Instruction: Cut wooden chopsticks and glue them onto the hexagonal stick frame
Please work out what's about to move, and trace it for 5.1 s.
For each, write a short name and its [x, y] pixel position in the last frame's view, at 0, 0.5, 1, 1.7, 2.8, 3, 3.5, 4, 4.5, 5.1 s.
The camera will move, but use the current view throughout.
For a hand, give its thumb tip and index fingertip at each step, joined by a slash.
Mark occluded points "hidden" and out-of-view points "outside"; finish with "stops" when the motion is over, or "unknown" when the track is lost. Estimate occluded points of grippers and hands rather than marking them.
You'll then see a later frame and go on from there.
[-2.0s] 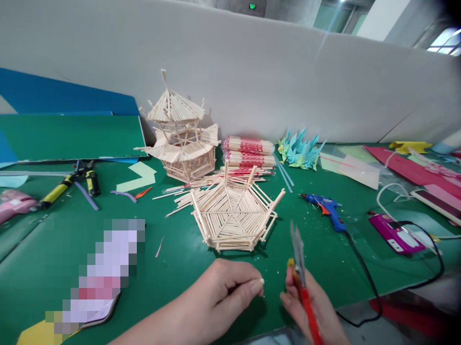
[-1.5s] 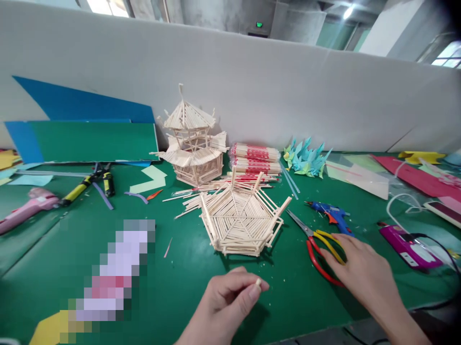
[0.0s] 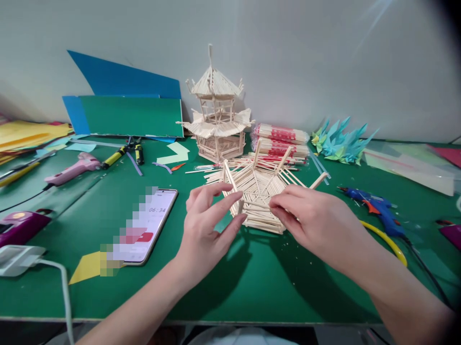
short wooden chopstick piece: [256, 206] [255, 207] [256, 205] [257, 203] [265, 205] stops
left hand: [240, 211]/[242, 195] [237, 206]/[243, 199] [240, 203]/[247, 199] [241, 201]/[249, 200] [242, 201]/[250, 202] [241, 200]/[248, 202] [238, 199]/[248, 201] [237, 201]/[246, 202] [239, 202]/[248, 203] [246, 205]/[254, 200]
right hand: [275, 208]/[271, 212] [276, 208]/[269, 212] [277, 206]/[270, 212] [276, 206]/[269, 211] [290, 212]/[293, 182] [294, 214]/[293, 193] [291, 208]/[289, 206] [290, 208]/[290, 211] stops

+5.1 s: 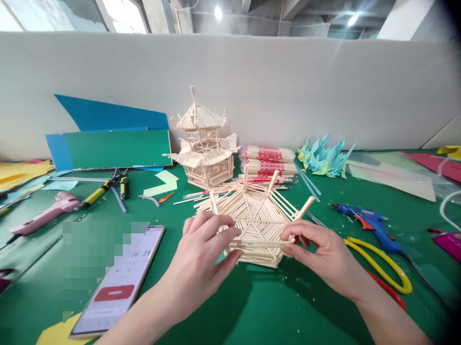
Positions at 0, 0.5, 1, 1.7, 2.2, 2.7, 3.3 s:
scissors with red and yellow handles: [367, 263] [367, 263] [367, 263] [367, 263] [348, 250] [341, 257] [330, 271]
short wooden chopstick piece: [259, 243] [284, 242] [313, 269] [304, 265] [273, 263] [264, 237] [275, 238]
left hand: [237, 248]/[244, 240] [270, 249]/[279, 250] [307, 276]/[310, 270] [302, 243]/[311, 251] [273, 228]/[285, 232] [258, 211]/[266, 211] [280, 235]/[292, 252]
right hand: [283, 245]/[283, 247] [286, 249]/[279, 235] [324, 274]/[321, 275] [331, 273]/[322, 270] [369, 258]/[363, 254] unknown

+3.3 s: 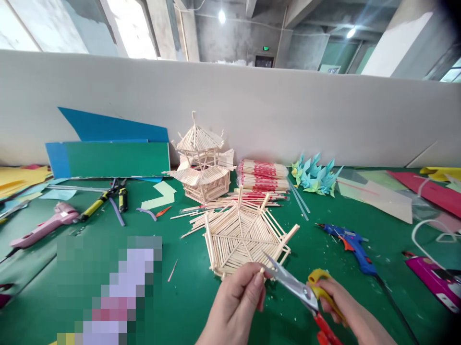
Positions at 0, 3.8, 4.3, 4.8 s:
scissors with red and yellow handles: [310, 297] hidden hidden [298, 335]
short wooden chopstick piece: [261, 274] [267, 322] [266, 314] [271, 316]
left hand: [265, 274]/[275, 286] [263, 334]/[272, 329] [261, 322]/[272, 320] [269, 322]/[290, 332]

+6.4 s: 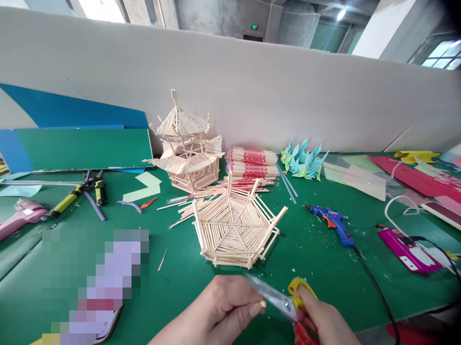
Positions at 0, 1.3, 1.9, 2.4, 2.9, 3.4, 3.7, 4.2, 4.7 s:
short wooden chopstick piece: [262, 305] [261, 295] [246, 302] [252, 290] [231, 269] [234, 263] [236, 257] stops
left hand: [265, 302]/[276, 327] [261, 293]/[271, 303] [250, 272]/[257, 280] [238, 268]/[242, 270] [224, 265]/[229, 264] [228, 258]/[235, 262] [229, 254]/[234, 257] [230, 253]/[235, 261] [230, 253]/[236, 266]

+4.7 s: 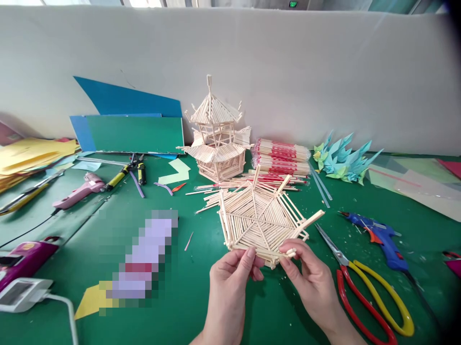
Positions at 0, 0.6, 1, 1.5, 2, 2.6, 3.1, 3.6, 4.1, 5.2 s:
scissors with red and yellow handles: [349, 269] [349, 269] [349, 269] [349, 269] [349, 269] [349, 269] [349, 269] [349, 267] [384, 287] [328, 312]
short wooden chopstick piece: [259, 251] [261, 249] [260, 249] [260, 250] [261, 250] [255, 256] [282, 275] [297, 302] [297, 285] [288, 286]
left hand: [257, 249]/[262, 263] [256, 248]/[261, 262] [258, 248]/[261, 262] [258, 249]/[263, 262] [258, 249]/[263, 263] [254, 258]/[257, 270] [281, 274]/[282, 280] [301, 293]/[307, 294] [300, 289]/[305, 289] [287, 294]/[299, 305]
right hand: [283, 259]/[282, 255] [284, 257]/[282, 255] [283, 256]/[281, 253] [285, 258]/[283, 252] [284, 258]/[282, 253] [293, 264]/[295, 242] [307, 288]/[304, 287] [369, 288]/[367, 275] [395, 311]/[380, 283] outside/[337, 292]

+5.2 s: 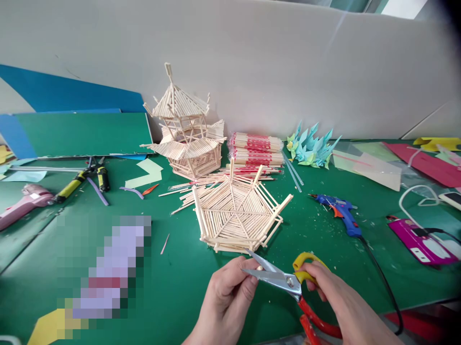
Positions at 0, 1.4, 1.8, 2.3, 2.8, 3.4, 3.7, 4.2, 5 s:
scissors with red and yellow handles: [295, 286] [295, 300] [291, 297] [290, 297] [290, 300] [290, 297] [290, 296] [291, 295] [293, 288]
short wooden chopstick piece: [258, 270] [259, 283] [256, 282] [255, 281] [256, 283] [254, 277] [254, 276] [280, 311] [251, 273]
left hand: [257, 277]/[268, 285] [253, 292]/[273, 300] [250, 291]/[269, 297] [251, 288]/[263, 304] [248, 288]/[258, 302] [247, 287]/[256, 302] [247, 287]/[256, 301] [276, 304]/[281, 325] [253, 280]/[261, 278]
right hand: [309, 322]/[303, 266] [307, 322]/[300, 295] [304, 323]/[297, 281] [302, 324]/[294, 293] [305, 333]/[290, 294] [305, 328]/[290, 293] [303, 325]/[293, 298] [300, 317]/[294, 302] [296, 305]/[298, 280]

